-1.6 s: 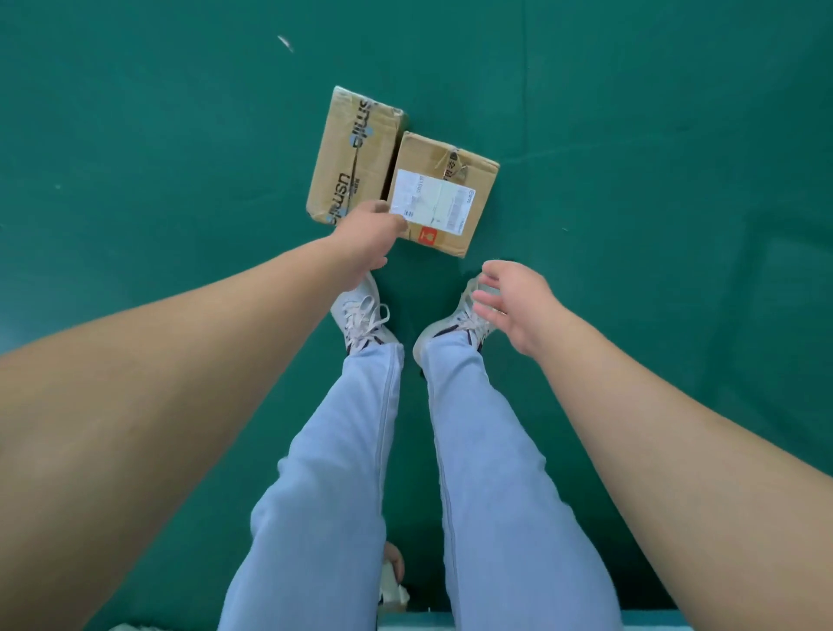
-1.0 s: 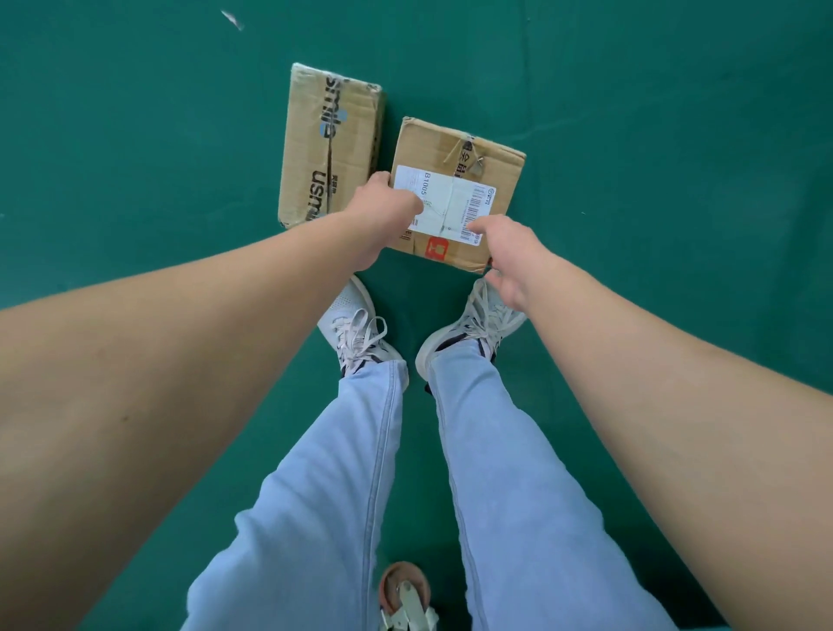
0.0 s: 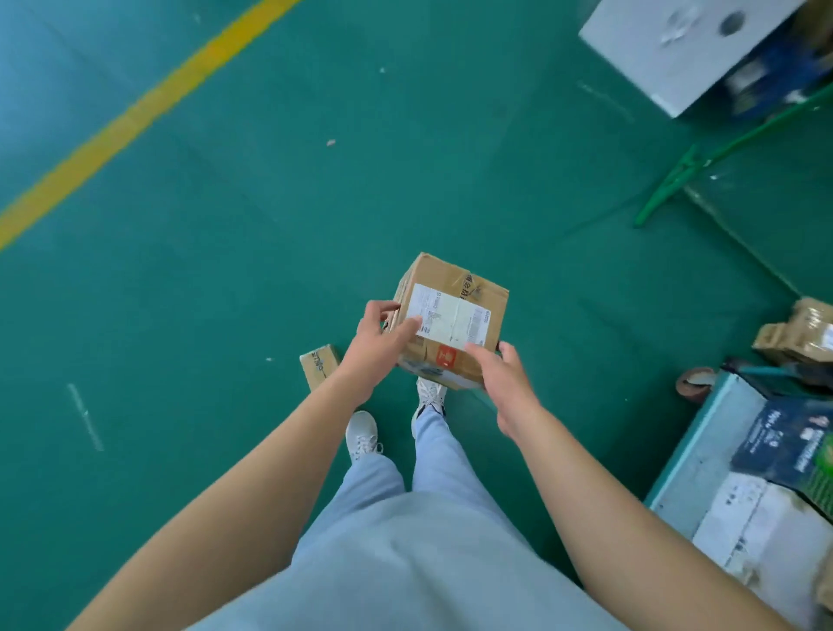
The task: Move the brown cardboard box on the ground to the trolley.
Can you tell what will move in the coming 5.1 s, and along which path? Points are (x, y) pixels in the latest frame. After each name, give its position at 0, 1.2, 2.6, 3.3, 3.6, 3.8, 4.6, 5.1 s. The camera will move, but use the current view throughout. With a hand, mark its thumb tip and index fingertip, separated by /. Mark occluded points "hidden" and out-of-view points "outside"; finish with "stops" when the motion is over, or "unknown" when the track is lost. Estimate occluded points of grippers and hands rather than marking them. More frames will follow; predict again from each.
square brown cardboard box with white label and red logo: (450, 321) (814, 542) outside outside outside outside outside outside
left hand: (417, 314)/(402, 306) outside/(794, 488) outside outside outside outside outside outside
right hand: (468, 344)/(473, 344) outside/(830, 581) outside outside outside outside outside outside

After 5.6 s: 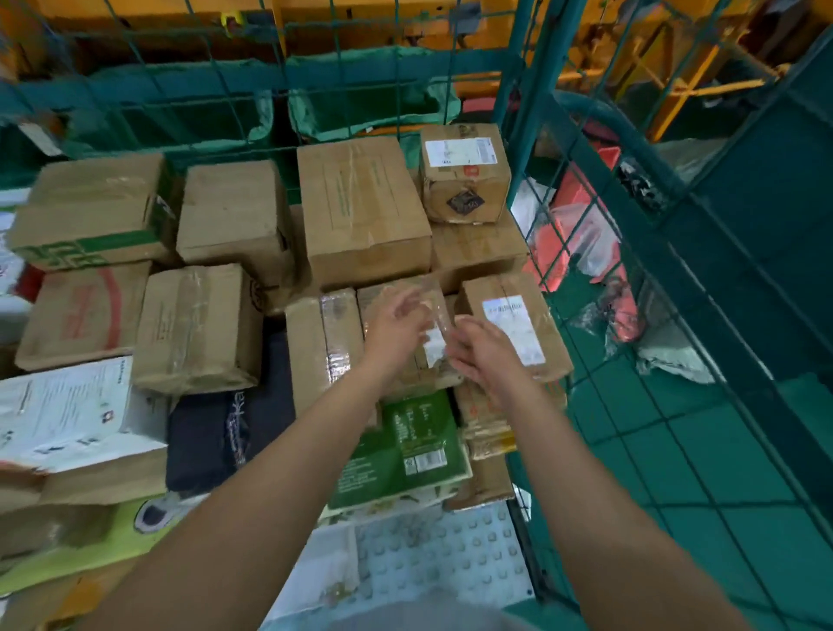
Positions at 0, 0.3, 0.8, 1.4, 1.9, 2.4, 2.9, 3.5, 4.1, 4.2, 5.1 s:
left hand: (426, 308)/(426, 294) (394, 448)/(403, 440) outside outside unknown
right hand: (455, 325)/(448, 325) (437, 477)/(433, 472) outside unknown

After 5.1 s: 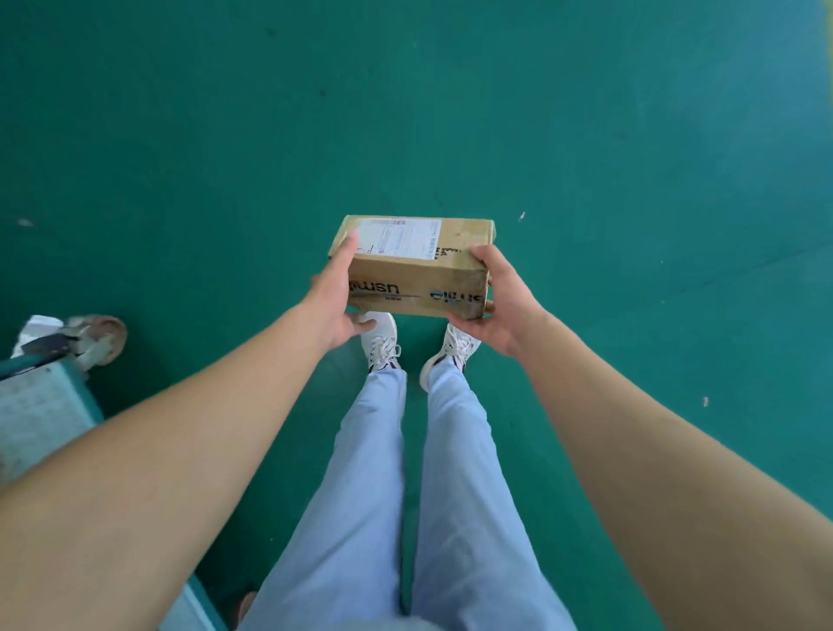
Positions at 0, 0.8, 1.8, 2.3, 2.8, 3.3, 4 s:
oblong brown cardboard box with usmile tape: (414, 265) (112, 610) outside outside outside outside outside
left hand: (361, 233)/(360, 260) outside outside outside outside outside outside
right hand: (466, 253)/(466, 273) outside/(247, 470) outside outside outside outside outside

